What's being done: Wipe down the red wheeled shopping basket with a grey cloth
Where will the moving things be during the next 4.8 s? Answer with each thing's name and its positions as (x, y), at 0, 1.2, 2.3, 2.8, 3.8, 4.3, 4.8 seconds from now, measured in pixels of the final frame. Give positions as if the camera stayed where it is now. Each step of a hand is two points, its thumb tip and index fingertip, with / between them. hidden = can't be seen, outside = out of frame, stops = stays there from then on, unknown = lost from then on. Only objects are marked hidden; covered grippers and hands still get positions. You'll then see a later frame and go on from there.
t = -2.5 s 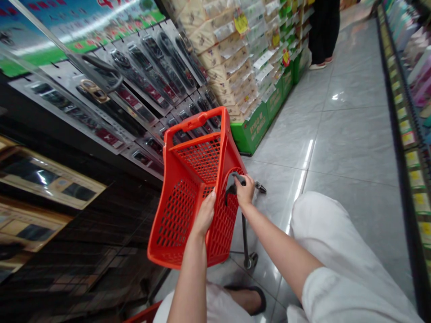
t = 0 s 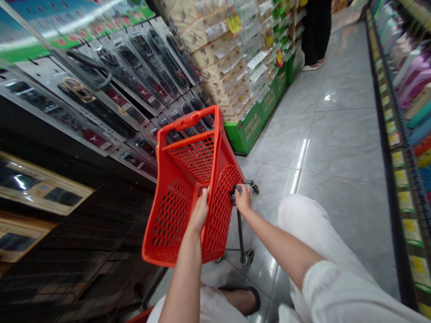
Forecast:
grey cloth with yellow patch: (236, 193) (216, 154) (217, 209) (212, 242) (200, 243) (221, 204) (224, 192)
left hand: (206, 188)/(217, 185) (195, 190)/(219, 186) (198, 195)/(216, 190) (186, 209)/(213, 202) (179, 212)/(211, 202) (197, 202)/(215, 196) unknown
right hand: (238, 189)/(237, 185) (216, 156)/(213, 148) (216, 212)/(212, 203) (210, 245)/(203, 232) (201, 245)/(193, 238) (220, 210)/(219, 200) (226, 195)/(222, 188)

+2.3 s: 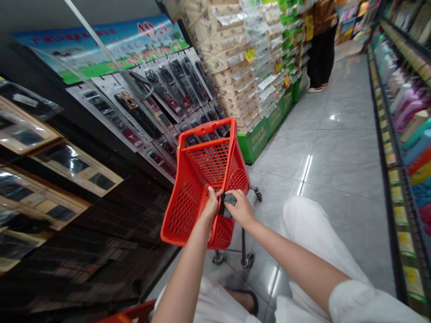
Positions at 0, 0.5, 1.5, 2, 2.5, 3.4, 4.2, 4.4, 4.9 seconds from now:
grey cloth with yellow patch: (228, 202) (223, 227) (214, 226) (231, 199) (234, 189) (234, 212) (238, 213) (242, 218) (248, 215)
left hand: (212, 188)/(228, 187) (202, 199)/(224, 197) (196, 202)/(222, 197) (211, 195)/(226, 192) unknown
right hand: (227, 204)/(224, 196) (221, 229)/(216, 218) (214, 227)/(208, 221) (230, 204)/(230, 195) (236, 192)/(233, 185) (236, 217)/(231, 211) (238, 218)/(240, 206) (242, 216)/(242, 209) unknown

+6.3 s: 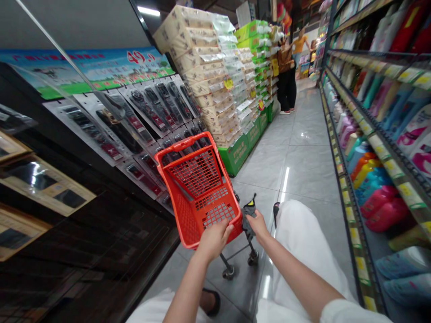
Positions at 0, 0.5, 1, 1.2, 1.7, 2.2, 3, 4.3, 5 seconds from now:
red wheeled shopping basket: (201, 190) (204, 194) (207, 192) (206, 189) (208, 185) (207, 185) (208, 185) (209, 180) (206, 181)
grey cloth with yellow patch: (249, 214) (256, 223) (260, 216) (259, 216) (258, 214) (240, 176) (243, 178) (257, 212) (258, 202)
left hand: (232, 225)/(229, 229) (234, 234)/(229, 243) (240, 225)/(236, 234) (238, 225)/(234, 233) (240, 218)/(235, 227) (240, 217)/(235, 225) (239, 219)/(233, 226) (241, 209)/(235, 216) (222, 222)/(217, 235)
right hand: (244, 212)/(245, 209) (252, 218)/(253, 216) (254, 208)/(257, 206) (255, 213)/(257, 212) (256, 210)/(257, 206) (238, 182)/(239, 178) (238, 182)/(240, 178) (255, 204)/(255, 203) (254, 199)/(254, 196)

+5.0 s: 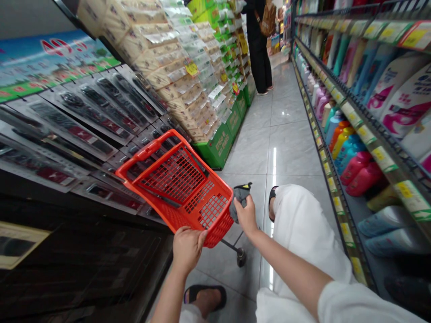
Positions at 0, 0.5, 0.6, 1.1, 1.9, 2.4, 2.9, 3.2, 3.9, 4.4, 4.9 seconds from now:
red wheeled shopping basket: (178, 189) (185, 188) (186, 189) (179, 201) (134, 247) (134, 249) (142, 245) (142, 241) (144, 246) (141, 250) (141, 249)
grey cloth with yellow patch: (239, 200) (257, 186) (259, 184) (256, 182) (223, 209) (211, 195) (225, 201) (230, 203) (226, 192) (228, 199) (233, 209)
left hand: (203, 231)/(202, 245) (241, 211)/(235, 220) (245, 208)/(239, 216) (243, 220)/(239, 228) (218, 224)/(215, 232) (217, 223)/(214, 230) (225, 227)/(222, 214) (225, 224)/(226, 210) (228, 230)/(230, 218) (230, 230)/(232, 222) (230, 228)/(232, 224)
right hand: (234, 197)/(235, 194) (252, 182)/(255, 179) (253, 178)/(255, 175) (250, 178)/(251, 178) (218, 208)/(219, 206) (210, 203)/(210, 200) unknown

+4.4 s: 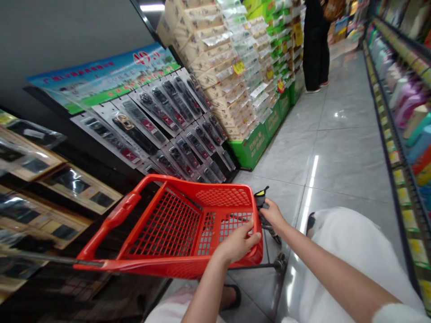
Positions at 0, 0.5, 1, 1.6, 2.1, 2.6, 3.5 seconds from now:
grey cloth with yellow patch: (260, 202) (265, 214) (265, 215) (265, 203) (266, 226) (256, 194) (266, 237)
left hand: (262, 235)/(263, 227) (262, 233)/(264, 229) (264, 229)/(266, 221) (261, 216)/(262, 214) (255, 203)/(267, 209) (243, 197)/(265, 205) (233, 194)/(258, 201)
right hand: (260, 210)/(256, 204) (263, 206)/(263, 196) (265, 210)/(261, 207) (266, 204)/(261, 195) (265, 216)/(265, 219) (256, 195)/(251, 190) (265, 225)/(264, 225)

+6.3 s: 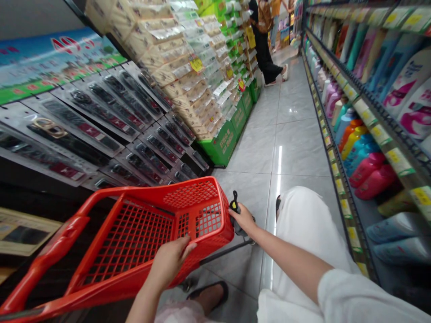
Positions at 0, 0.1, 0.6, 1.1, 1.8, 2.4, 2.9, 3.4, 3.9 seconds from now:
red wheeled shopping basket: (143, 242) (142, 244) (149, 236) (151, 233) stops
grey cloth with yellow patch: (236, 214) (235, 211) (242, 198) (242, 194) (221, 164) (239, 186) (229, 196) (215, 209) (214, 210)
left hand: (194, 246)/(191, 252) (194, 245)/(192, 250) (210, 218)/(204, 229) (211, 210)/(206, 221) (214, 210)/(209, 219) (216, 203)/(212, 210) (197, 184)/(221, 197) (190, 183)/(216, 190) (185, 184)/(213, 190)
right hand: (230, 210)/(230, 207) (229, 208)/(230, 206) (239, 192)/(239, 192) (238, 190)/(240, 187) (219, 172)/(219, 165) (234, 181)/(236, 177) (228, 194)/(231, 189) (216, 206)/(215, 201) (211, 212)/(206, 204)

